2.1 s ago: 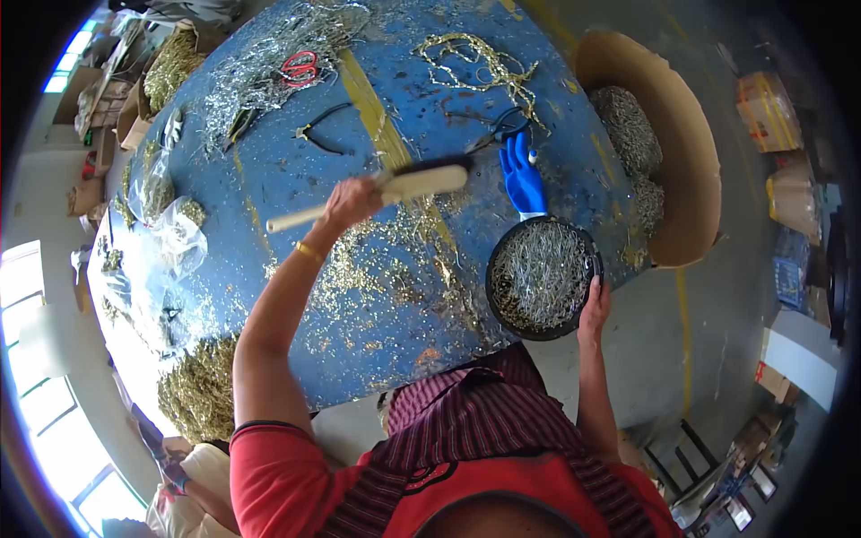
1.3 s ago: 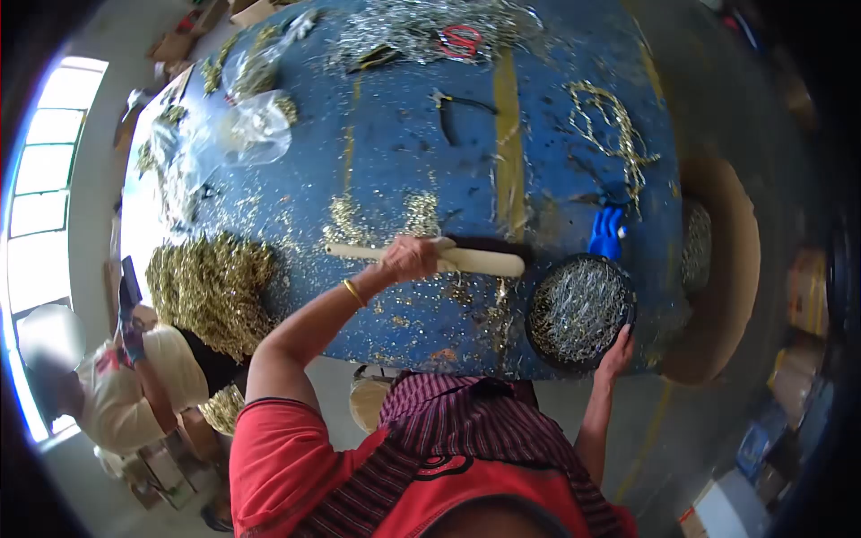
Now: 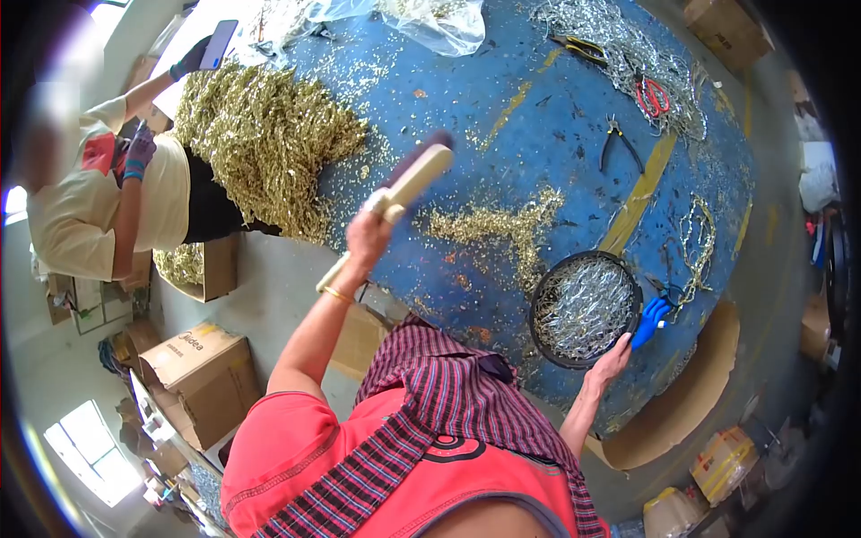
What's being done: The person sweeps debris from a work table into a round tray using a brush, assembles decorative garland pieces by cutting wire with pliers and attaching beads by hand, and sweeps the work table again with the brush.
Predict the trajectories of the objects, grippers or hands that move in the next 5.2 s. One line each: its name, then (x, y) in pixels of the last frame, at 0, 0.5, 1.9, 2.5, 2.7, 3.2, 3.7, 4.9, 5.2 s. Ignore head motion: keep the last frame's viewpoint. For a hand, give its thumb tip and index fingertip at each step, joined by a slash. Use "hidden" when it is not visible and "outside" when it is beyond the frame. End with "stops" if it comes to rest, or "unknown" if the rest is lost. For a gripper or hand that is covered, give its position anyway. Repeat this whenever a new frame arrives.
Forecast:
wooden hand brush: (391, 202) (448, 270) (580, 245) (577, 388) (597, 422) (546, 378) (602, 376) (490, 278) (477, 231)
round black tray of metal scraps: (585, 309) (586, 332) (526, 406) (523, 430) (525, 440) (534, 432) (539, 439) (553, 416) (552, 397)
left hand: (400, 209)/(389, 194) (460, 275)/(450, 258) (580, 266)/(584, 253) (570, 407)/(587, 400) (596, 427)/(605, 425) (556, 400)/(561, 389) (611, 391)/(614, 380) (497, 306)/(512, 287) (481, 254)/(496, 239)
right hand: (628, 335)/(626, 330) (631, 353)/(626, 344) (534, 444)/(534, 431) (519, 464)/(521, 452) (521, 472)/(522, 461) (533, 465)/(534, 453) (538, 469)/(539, 457) (558, 450)/(561, 438) (561, 434)/(563, 422)

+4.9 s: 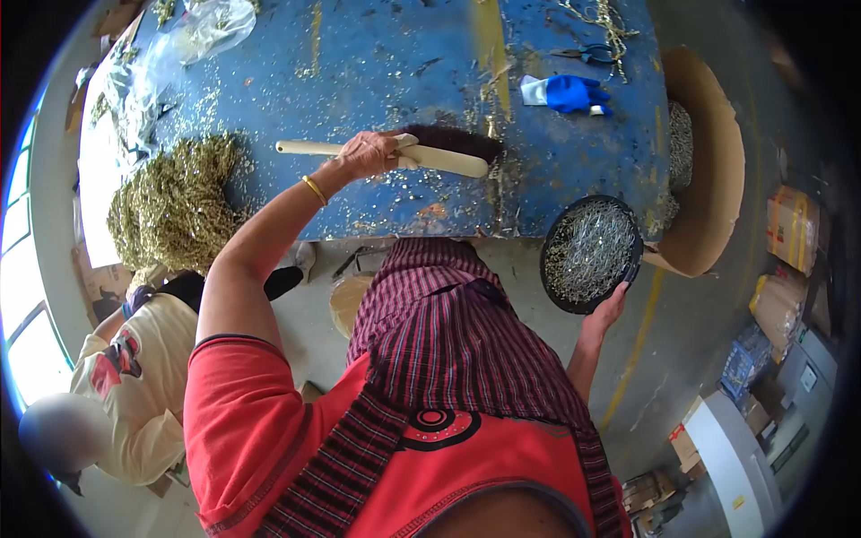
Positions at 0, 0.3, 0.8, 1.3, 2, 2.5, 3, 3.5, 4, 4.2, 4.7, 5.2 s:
wooden hand brush: (394, 153) (354, 128) stops
round black tray of metal scraps: (591, 254) (571, 233) (550, 218) (533, 181) (527, 174) (522, 165) stops
small gold beads: hidden hidden hidden hidden (351, 121) (351, 115) (353, 90) (325, 94) (295, 104) (290, 103) (291, 104) (275, 104)
left hand: (412, 162)/(414, 137) (365, 136)/(363, 111) (416, 202)/(419, 193) (433, 184)/(440, 172) (345, 129)/(353, 114) (349, 117)/(352, 104) (302, 128)/(302, 118) (323, 108)/(315, 97) (298, 111)/(291, 104) (291, 113)/(286, 105) (284, 110)/(279, 105) (271, 110)/(266, 102)
right hand: (626, 282)/(621, 273) (612, 258)/(605, 251) (595, 234)/(589, 228) (580, 191)/(574, 193) (567, 175)/(568, 182) (418, 101)/(388, 112) (368, 61)/(334, 71) (343, 65)/(310, 74) (313, 70)/(281, 78) (308, 69)/(277, 80) (300, 73)/(283, 88) (283, 94)/(283, 104)

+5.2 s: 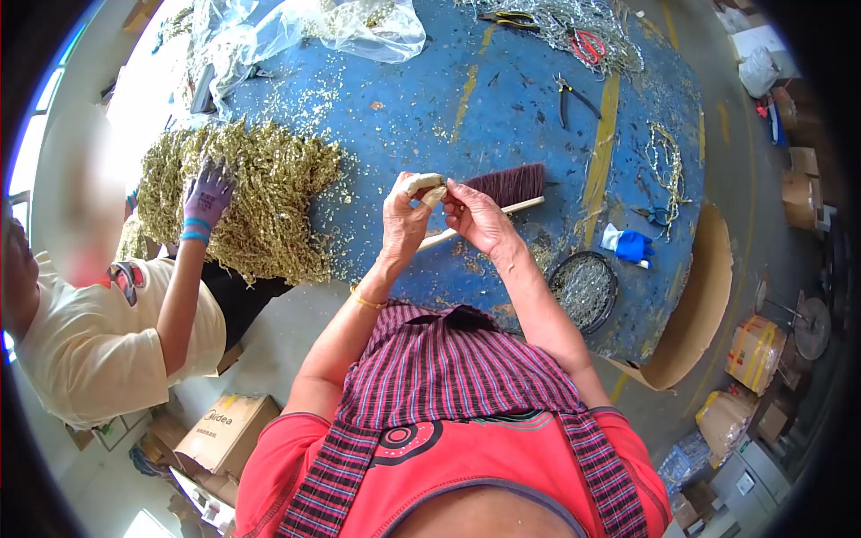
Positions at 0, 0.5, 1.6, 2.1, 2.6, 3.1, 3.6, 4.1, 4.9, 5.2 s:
small gold beads: (445, 187) (434, 172) (432, 122) (433, 120) (438, 121) (437, 124) (450, 144) hidden hidden hidden
left hand: (441, 193)/(439, 181) (430, 182)/(428, 172) (430, 157)/(428, 141) (423, 148)/(421, 133) (395, 132)/(396, 117) (399, 126)/(398, 117) (256, 54)/(255, 48) (387, 98)/(389, 87) (388, 154)/(392, 156) (388, 225)/(390, 221)
right hand: (457, 181)/(450, 189) (440, 169)/(440, 181) (449, 120)/(428, 122) (447, 119)/(427, 120) (456, 121)/(437, 122) (450, 126)/(437, 124) (457, 142)/(450, 143) (418, 105)/(409, 111) outside/(244, 104) unknown

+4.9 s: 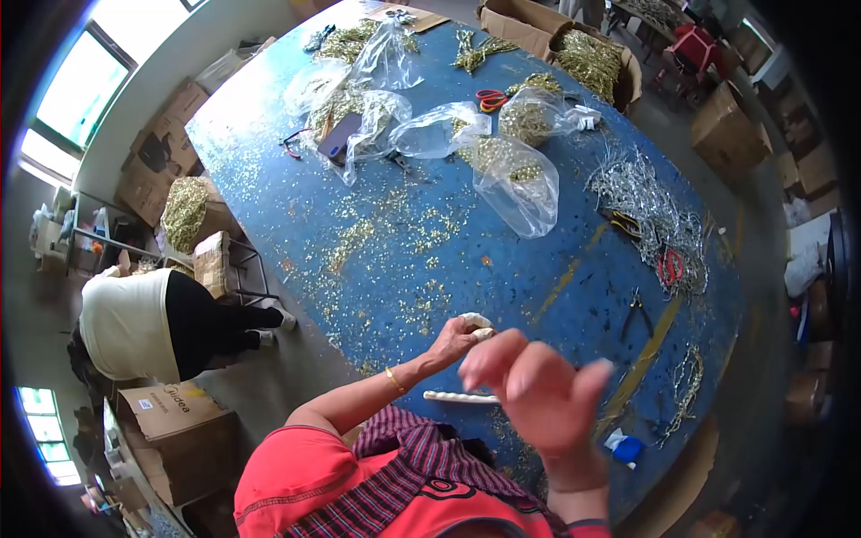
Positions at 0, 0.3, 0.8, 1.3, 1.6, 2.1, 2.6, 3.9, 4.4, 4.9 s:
wooden hand brush: (491, 398) (491, 398) (491, 398) (491, 398) (491, 398) (491, 398) (491, 398) (515, 392) (524, 394) (481, 447)
blue work glove: (624, 447) (624, 447) (624, 447) (624, 447) (624, 447) (624, 447) (624, 447) (624, 447) (627, 447) (659, 410)
clear plastic bag: (387, 58) (387, 58) (387, 58) (387, 58) (387, 58) (365, 67) (359, 82) hidden hidden hidden
left hand: (489, 332)/(490, 331) (465, 393)/(467, 389) (441, 394)/(444, 391) (336, 207)/(341, 214) (316, 194)/(321, 200) (298, 102)/(302, 98) (344, 84)/(346, 83) (498, 400)/(515, 381) (531, 412)/(526, 398) (489, 453)/(486, 434)

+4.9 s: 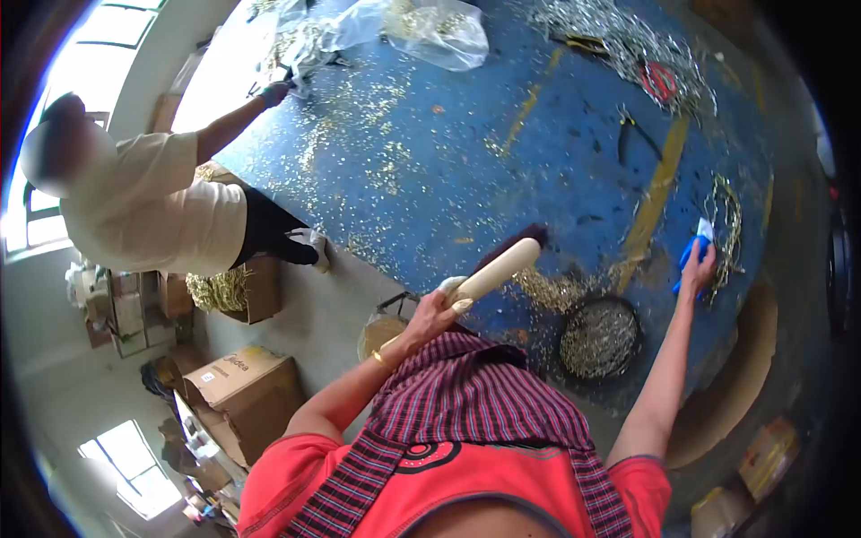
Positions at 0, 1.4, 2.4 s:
wooden hand brush: (460, 295) (510, 287) (604, 313)
round black tray of metal scraps: (599, 338) (598, 342) (505, 417)
left hand: (466, 298)/(462, 278) (502, 282)/(498, 263) (597, 301)/(607, 296)
right hand: (694, 242)/(707, 248) (613, 383)/(606, 384) (512, 453)/(504, 444)

